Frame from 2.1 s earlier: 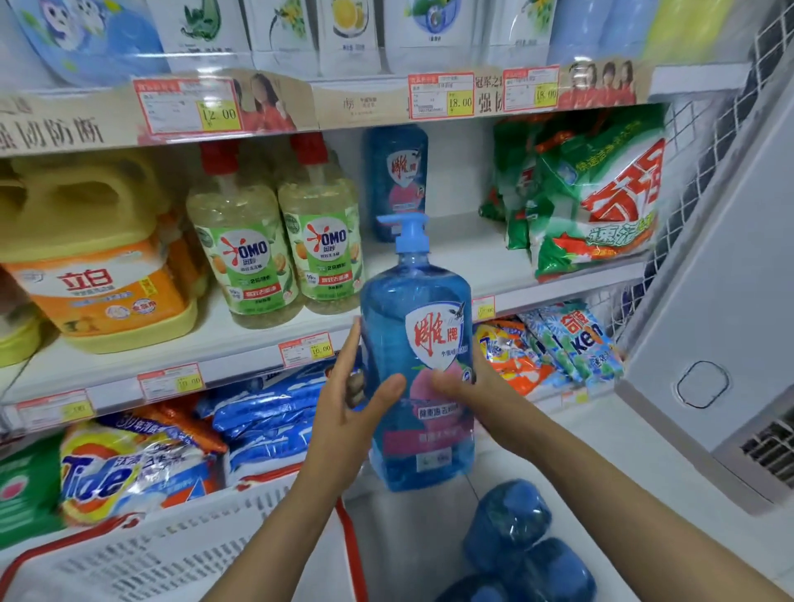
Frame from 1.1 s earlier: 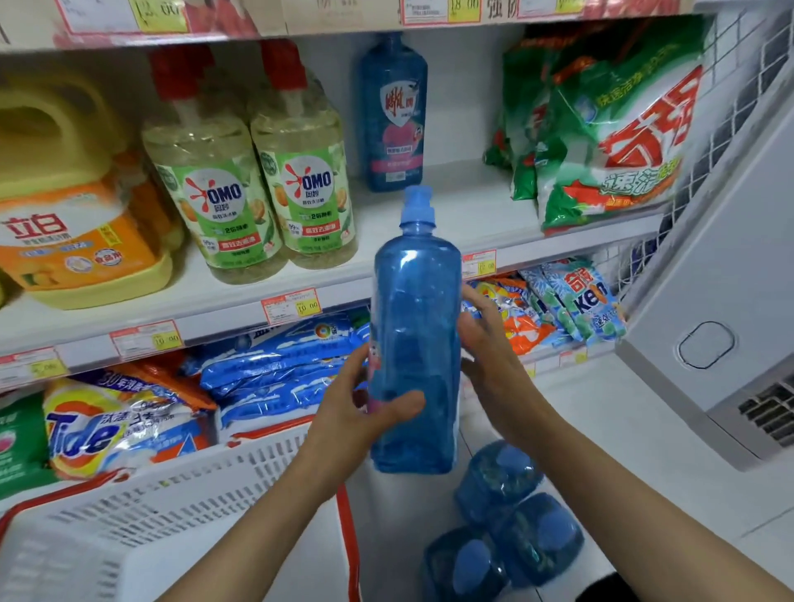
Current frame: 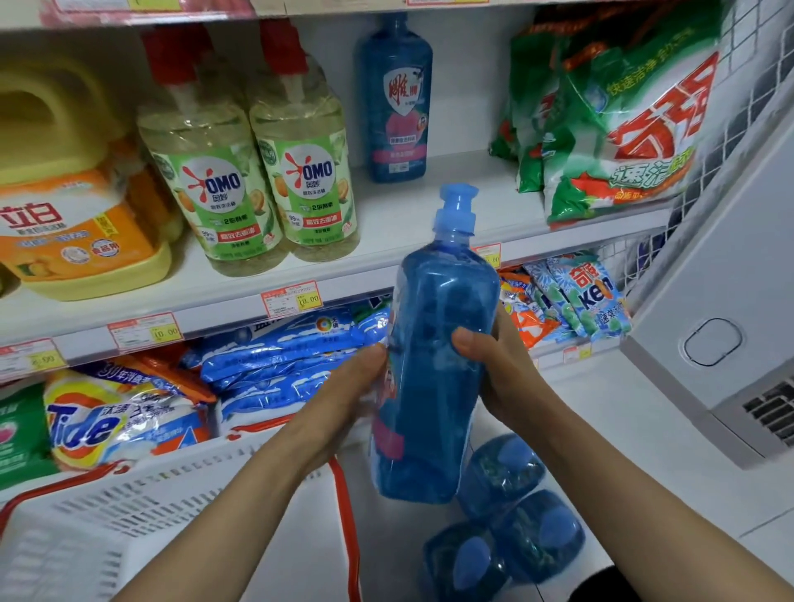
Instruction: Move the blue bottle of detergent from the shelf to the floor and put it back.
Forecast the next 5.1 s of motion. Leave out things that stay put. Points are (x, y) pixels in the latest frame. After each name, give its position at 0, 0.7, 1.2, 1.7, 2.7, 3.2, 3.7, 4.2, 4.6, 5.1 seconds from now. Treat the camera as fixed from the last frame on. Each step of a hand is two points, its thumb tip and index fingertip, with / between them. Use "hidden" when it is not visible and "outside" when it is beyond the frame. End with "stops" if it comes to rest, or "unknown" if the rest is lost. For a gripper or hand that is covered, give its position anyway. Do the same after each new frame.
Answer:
blue pump detergent bottle: (434, 360) (410, 385) (407, 407) (423, 437) (442, 484) stops
blue pump detergent bottle: (397, 106) (397, 106) (397, 106) (397, 106) (397, 106) (397, 106) (392, 109) (423, 126) (445, 141) (498, 169)
left hand: (396, 342)/(415, 344) (399, 362)/(388, 319) (401, 377)/(399, 338) (435, 401)/(416, 382) (451, 389)/(437, 364) (374, 254)/(352, 200) (372, 257)/(347, 201) (375, 256)/(349, 205) (382, 255)/(360, 210) (445, 246)/(412, 207)
right hand: (435, 330)/(421, 331) (424, 345)/(433, 295) (403, 422)/(405, 345) (449, 438)/(430, 377) (477, 371)/(468, 360) (402, 141)/(438, 116) (380, 136)/(419, 119) (420, 155)/(446, 101) (456, 185)/(474, 116) (505, 237)/(532, 139)

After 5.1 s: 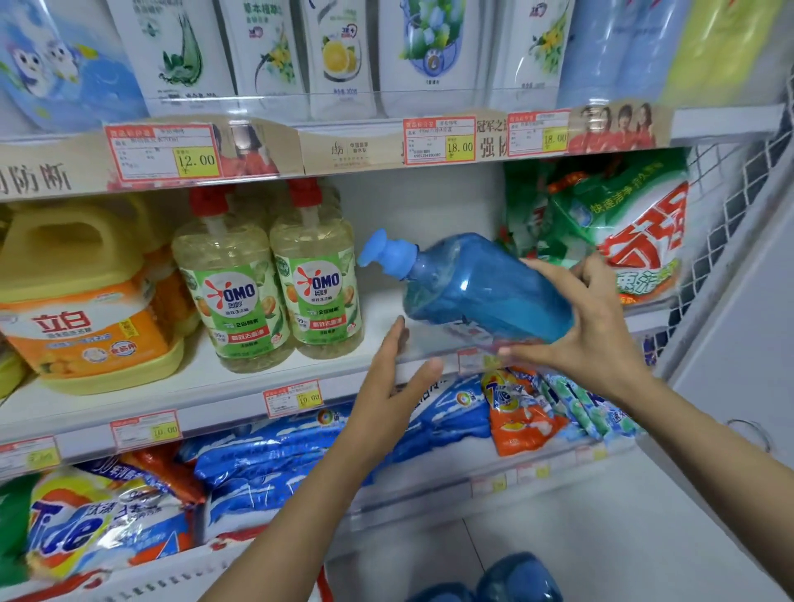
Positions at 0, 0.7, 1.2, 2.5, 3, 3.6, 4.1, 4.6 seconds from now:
blue pump detergent bottle: (486, 292) (427, 482) (421, 492) (436, 430) (443, 269) (420, 229) (405, 216) (405, 214)
left hand: (439, 359)/(411, 315) (388, 438)/(393, 434) (394, 462)/(426, 461) (438, 462)/(403, 463) (380, 309)/(356, 276) (406, 263)/(396, 245) (407, 248)/(389, 227) (421, 313)/(427, 297)
right hand: (497, 351)/(518, 262) (432, 474)/(444, 448) (453, 466)/(435, 433) (445, 450)/(445, 410) (449, 277)/(451, 271) (422, 265)/(442, 219) (407, 254)/(418, 216) (438, 271)/(439, 254)

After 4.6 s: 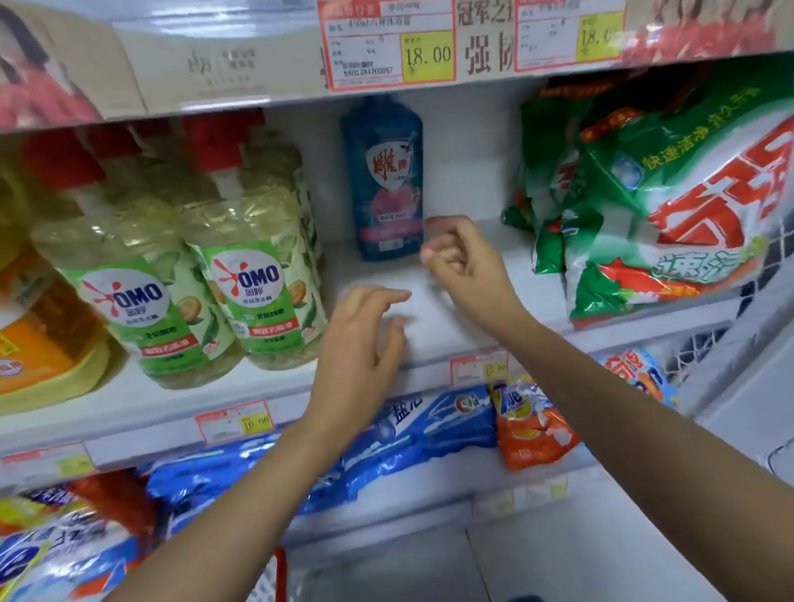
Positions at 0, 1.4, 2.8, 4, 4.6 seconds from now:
blue pump detergent bottle: hidden (419, 487) (399, 198) (360, 160) (360, 160)
left hand: (396, 317)/(406, 294) (404, 452)/(399, 420) (395, 225)/(367, 208) outside outside/(387, 568)
right hand: (425, 255)/(426, 232) (453, 452)/(449, 385) (404, 237)/(421, 200) outside outside/(409, 503)

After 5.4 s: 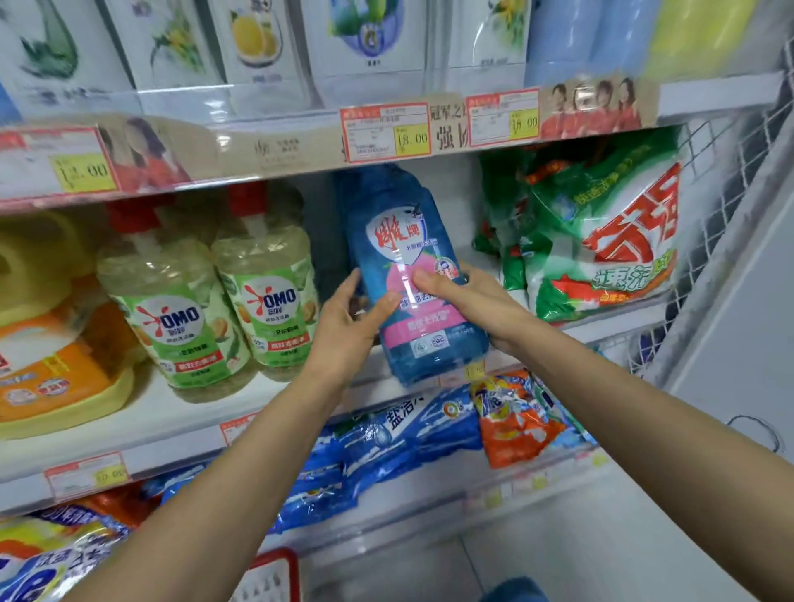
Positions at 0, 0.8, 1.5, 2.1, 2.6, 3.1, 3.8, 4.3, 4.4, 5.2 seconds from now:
blue pump detergent bottle: (416, 279) (404, 251) (434, 266) (399, 259) stops
blue pump detergent bottle: (515, 591) (515, 591) (515, 591) (515, 591) (515, 591) (515, 591) (503, 587) (524, 438) (527, 401) (492, 246)
left hand: (398, 294)/(378, 268) (399, 278)/(365, 240) (431, 297)/(409, 283) (405, 277)/(374, 243) (408, 279)/(370, 247) (466, 539)/(473, 512) outside/(495, 549) (585, 432)/(509, 361) (596, 381)/(515, 317) (426, 291)/(386, 217)
right hand: (413, 279)/(415, 273) (413, 268)/(418, 241) (443, 283)/(434, 225) (413, 285)/(417, 249) (415, 286)/(422, 251) (500, 479)/(494, 446) (510, 559)/(504, 535) (514, 496)/(589, 380) (512, 437)/(600, 338) (476, 210)/(548, 160)

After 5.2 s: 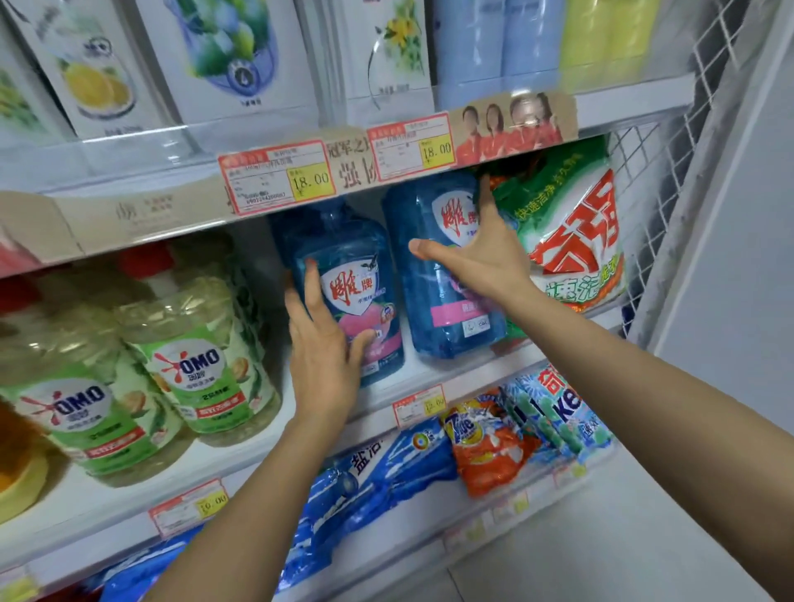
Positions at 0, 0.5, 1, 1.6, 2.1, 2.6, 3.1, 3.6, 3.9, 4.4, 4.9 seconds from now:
blue pump detergent bottle: (447, 263) (423, 257) (408, 240) (408, 240) (408, 240) (408, 240) (408, 240) (408, 240) (408, 240) hidden hidden
blue pump detergent bottle: hidden hidden hidden outside outside (502, 576) (466, 311) (459, 268) (457, 269) (442, 271) (436, 270)
left hand: (370, 328)/(310, 258) (368, 329)/(296, 268) (392, 401)/(358, 350) outside outside (530, 527)/(469, 462) (380, 351)/(348, 295) (385, 360)/(347, 289) (383, 363)/(348, 289) (384, 363)/(349, 290) (369, 342)/(293, 300)
right hand: (409, 239)/(481, 177) (384, 266)/(465, 202) (417, 335)/(450, 264) outside outside outside/(533, 451) (460, 296)/(521, 249) (448, 246)/(509, 220) (435, 262)/(514, 221) (402, 294)/(484, 222) (424, 271)/(450, 239)

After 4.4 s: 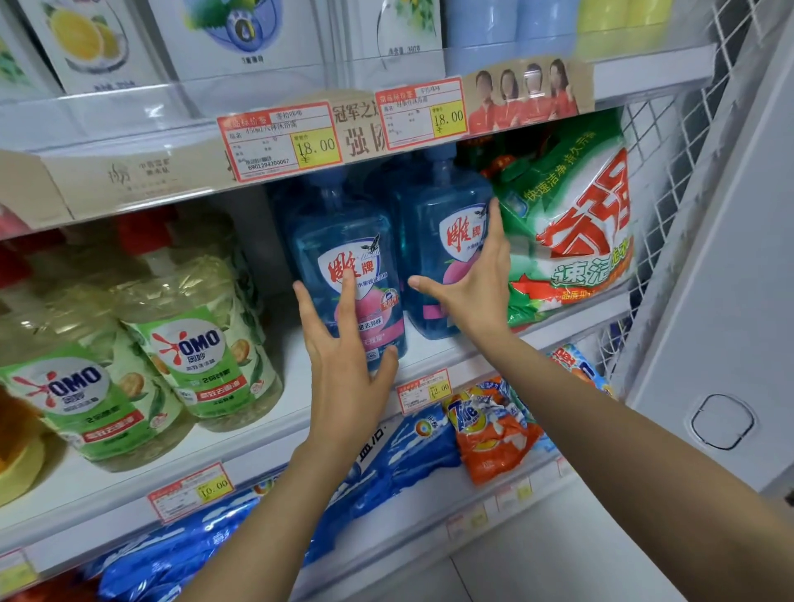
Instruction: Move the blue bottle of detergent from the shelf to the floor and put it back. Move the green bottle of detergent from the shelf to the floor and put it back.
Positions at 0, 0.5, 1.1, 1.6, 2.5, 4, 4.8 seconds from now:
green OMO detergent bottle with red pump: (201, 341) (201, 341) (201, 341) (213, 339) (244, 475) (368, 591) outside
left hand: (389, 346)/(353, 270) (373, 325)/(295, 282) (305, 357)/(278, 325) (162, 429)/(95, 366) outside/(169, 476) outside outside
right hand: (407, 276)/(492, 202) (430, 253)/(456, 221) (414, 276)/(458, 231) (153, 367)/(222, 282) (145, 530)/(242, 370) (340, 566)/(377, 494) (365, 480)/(384, 520)

